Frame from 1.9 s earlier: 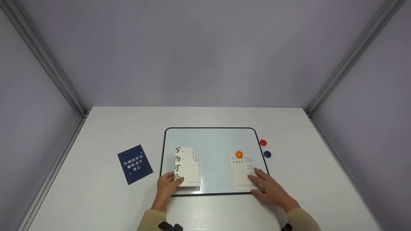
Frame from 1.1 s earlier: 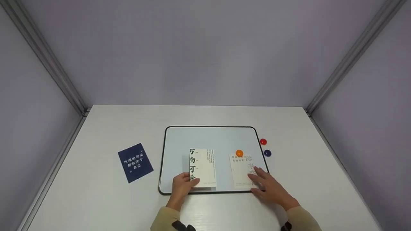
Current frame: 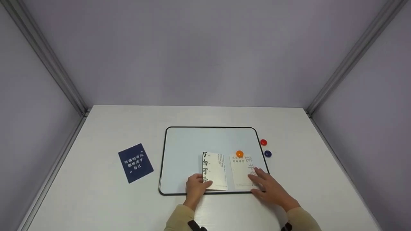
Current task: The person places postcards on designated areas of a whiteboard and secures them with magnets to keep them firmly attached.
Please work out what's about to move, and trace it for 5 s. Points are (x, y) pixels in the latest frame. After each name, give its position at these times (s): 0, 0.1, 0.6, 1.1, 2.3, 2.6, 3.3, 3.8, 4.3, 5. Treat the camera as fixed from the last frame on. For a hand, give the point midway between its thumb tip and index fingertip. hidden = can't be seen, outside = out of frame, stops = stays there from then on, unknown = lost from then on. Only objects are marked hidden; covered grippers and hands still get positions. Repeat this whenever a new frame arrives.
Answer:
left hand: (209, 177) (209, 177) (210, 178) (211, 179) (212, 180) (210, 177) (212, 178) (217, 186) (218, 190) (218, 189)

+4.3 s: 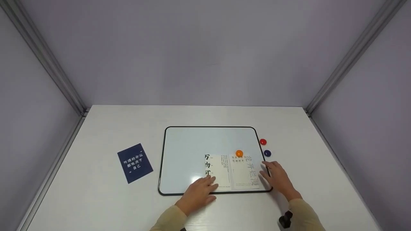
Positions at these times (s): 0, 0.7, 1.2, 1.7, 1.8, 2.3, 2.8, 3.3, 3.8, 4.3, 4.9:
round blue magnet: (267, 153) (267, 153) (267, 153) (267, 153) (267, 153) (267, 153) (267, 153) (268, 153) (266, 152) (262, 152) (251, 152)
right hand: (261, 166) (266, 159) (269, 156) (269, 153) (269, 153) (268, 152) (268, 153) (268, 153) (266, 152) (262, 152) (251, 152)

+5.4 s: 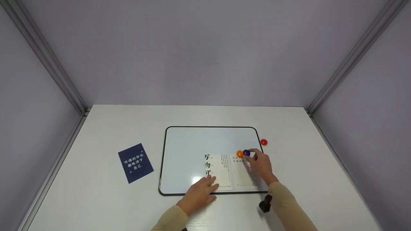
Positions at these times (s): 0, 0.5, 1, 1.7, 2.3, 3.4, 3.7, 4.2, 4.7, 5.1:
round blue magnet: (247, 153) (238, 153) (232, 153) (225, 153) (220, 152) (217, 153) stops
right hand: (246, 153) (238, 153) (232, 153) (226, 153) (220, 152) (217, 152) (217, 152) (218, 152) (220, 154) (225, 158)

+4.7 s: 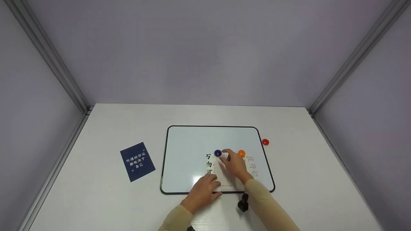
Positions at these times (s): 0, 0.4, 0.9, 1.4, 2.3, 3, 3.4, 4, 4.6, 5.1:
left hand: (221, 187) (217, 186) (208, 181) (197, 177) (176, 171) (164, 169) (154, 167) (137, 169) (134, 169) (134, 170)
right hand: (221, 153) (227, 158) (236, 166) (246, 172) (250, 179) stops

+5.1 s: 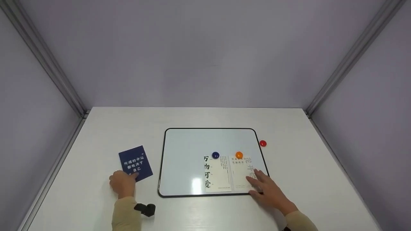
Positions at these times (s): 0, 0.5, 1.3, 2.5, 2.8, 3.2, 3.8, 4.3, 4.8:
navy postcard with white text: (136, 164) (135, 164) (138, 163) (153, 165) (156, 166) (162, 167) (169, 168) (174, 169) (179, 171)
left hand: (131, 174) (130, 171) (134, 170) (148, 171) (152, 172) (157, 173) (163, 174) (169, 175) (174, 177)

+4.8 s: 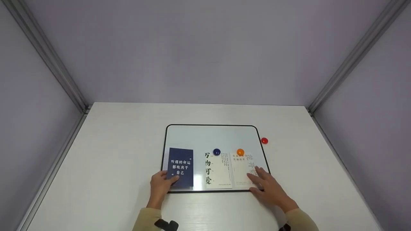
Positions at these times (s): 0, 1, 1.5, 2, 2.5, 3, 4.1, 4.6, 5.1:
navy postcard with white text: (180, 167) (187, 169) (188, 169) (187, 169) (190, 170) stops
left hand: (175, 173) (183, 175) (183, 175) (182, 175) (184, 175) (184, 175) (189, 182) (192, 189) (192, 189)

